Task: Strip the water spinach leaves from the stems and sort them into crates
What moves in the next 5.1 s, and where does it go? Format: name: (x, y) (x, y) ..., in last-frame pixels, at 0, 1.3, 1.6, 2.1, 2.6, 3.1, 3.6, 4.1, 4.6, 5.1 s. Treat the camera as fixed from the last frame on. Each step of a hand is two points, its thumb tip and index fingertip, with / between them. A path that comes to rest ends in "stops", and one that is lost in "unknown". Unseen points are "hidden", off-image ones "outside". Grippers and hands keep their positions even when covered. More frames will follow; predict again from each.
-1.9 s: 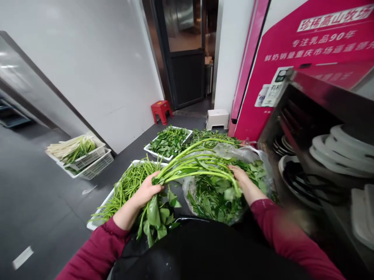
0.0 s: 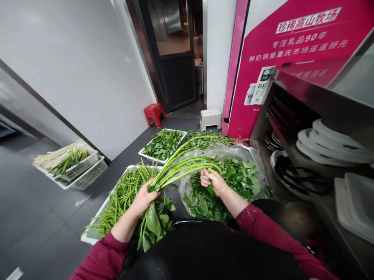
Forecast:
bunch of water spinach: (171, 173) (170, 181) (163, 180) (167, 187) (153, 180) (159, 172) (163, 170) (165, 169) (167, 170) (167, 166)
clear plastic bag of greens: (222, 182) (222, 182) (222, 182) (222, 182) (222, 182) (222, 182) (222, 182) (222, 182) (222, 182) (215, 184)
left hand: (159, 193)/(160, 187) (156, 202)/(161, 186) (149, 201)/(155, 187) (150, 204)/(156, 189) (147, 196)/(147, 186) (155, 186)/(153, 181) (160, 185)/(159, 180) (159, 187)/(158, 180) (160, 189)/(161, 182) (159, 185)/(163, 177)
right hand: (204, 169)/(206, 175) (223, 176)/(221, 176) (224, 163)/(223, 164) (217, 168)/(216, 169) (227, 166)/(232, 164) (218, 217)/(208, 215) (224, 184)/(224, 187) (224, 188)/(216, 182) (217, 161)/(211, 157) (240, 148)/(241, 154)

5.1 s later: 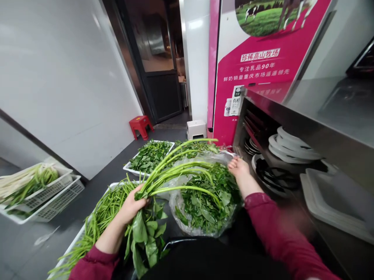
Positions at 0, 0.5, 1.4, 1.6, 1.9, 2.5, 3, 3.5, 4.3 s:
bunch of water spinach: (157, 180) (149, 186) (176, 182) (177, 189) (187, 191) (154, 189) (161, 189) (151, 185) (155, 187)
left hand: (148, 202)/(153, 192) (146, 200)/(149, 189) (161, 203)/(165, 178) (155, 212)/(166, 182) (166, 242)/(173, 228) (149, 219)/(155, 210) (160, 221)/(159, 210) (149, 213)/(145, 209) (155, 210)/(151, 207)
right hand: (225, 156)/(226, 161) (216, 176)/(212, 176) (182, 196)/(179, 189) (186, 198)/(181, 194) (192, 197)/(183, 195) (176, 206)/(163, 200) (175, 204)/(173, 200) (181, 205)/(180, 212) (177, 213)/(182, 217)

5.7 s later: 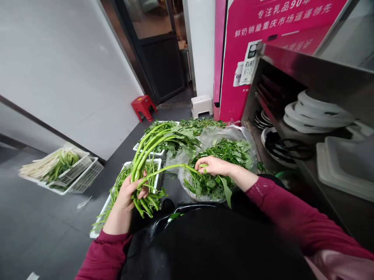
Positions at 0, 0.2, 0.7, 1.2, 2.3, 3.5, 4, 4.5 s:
bunch of water spinach: (153, 149) (152, 148) (152, 149) (153, 157) (161, 158) (169, 165) (170, 172) (171, 173)
left hand: (145, 179)/(146, 175) (146, 182)/(147, 177) (147, 180)/(147, 177) (150, 187)/(148, 184) (156, 189)/(155, 187) (156, 194)/(155, 191) (158, 196)/(159, 192) (158, 195)/(161, 188)
right hand: (199, 171)/(196, 169) (200, 171)/(197, 170) (199, 170)/(198, 169) (216, 160)/(216, 159) (199, 157)/(199, 161) (202, 145)/(200, 146) (183, 162)/(183, 162) (191, 161)/(189, 164)

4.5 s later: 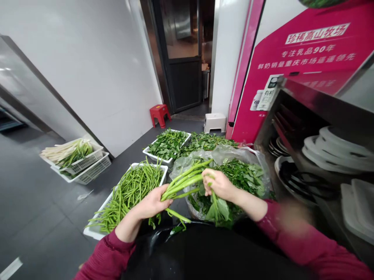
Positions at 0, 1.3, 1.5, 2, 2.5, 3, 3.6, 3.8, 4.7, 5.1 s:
bunch of water spinach: (186, 182) (187, 173) (182, 180) (182, 185) (188, 184) (186, 196) (189, 184) (188, 193) (178, 185) (180, 188)
left hand: (171, 202)/(173, 195) (157, 197)/(157, 193) (159, 203)/(161, 198) (160, 204)/(162, 200) (168, 206)/(171, 202) (166, 206)/(171, 204) (174, 196)/(177, 192) (174, 203)/(176, 201) (157, 202)/(158, 199) (161, 202)/(164, 198)
right hand: (208, 174)/(205, 177) (222, 175)/(220, 179) (229, 155)/(226, 157) (206, 174)/(205, 177) (215, 159)/(215, 162) (202, 195)/(197, 189) (201, 169)/(199, 170) (205, 182)/(203, 183) (207, 182)/(201, 180) (210, 188)/(206, 183)

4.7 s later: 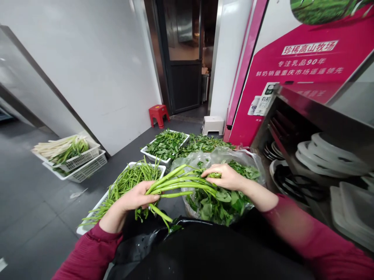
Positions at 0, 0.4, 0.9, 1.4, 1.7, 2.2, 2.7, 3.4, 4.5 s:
bunch of water spinach: (180, 182) (182, 186) (181, 195) (184, 194) (182, 191) (184, 189) (188, 189) (195, 182) (194, 189)
left hand: (159, 199)/(160, 196) (163, 198)/(165, 195) (158, 209)/(164, 202) (164, 207)/(170, 201) (164, 203)/(169, 199) (169, 203)/(173, 201) (173, 199)/(179, 196) (186, 194)/(186, 194) (188, 198)/(188, 197)
right hand: (208, 180)/(202, 179) (210, 187)/(206, 182) (209, 186)/(207, 182) (209, 189)/(209, 188) (210, 189)/(214, 192) (236, 163)/(234, 164) (203, 190)/(199, 189) (207, 175)/(205, 174) (201, 190)/(199, 188)

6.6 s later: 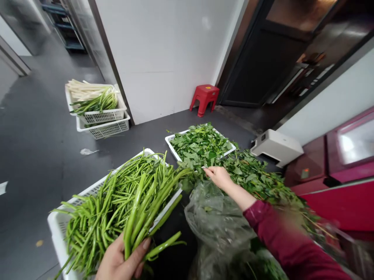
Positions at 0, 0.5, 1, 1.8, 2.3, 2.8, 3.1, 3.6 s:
bunch of water spinach: (147, 208) outside hidden hidden hidden hidden hidden hidden
left hand: (150, 242)/(146, 246) outside unknown
right hand: (207, 167)/(209, 174) outside unknown

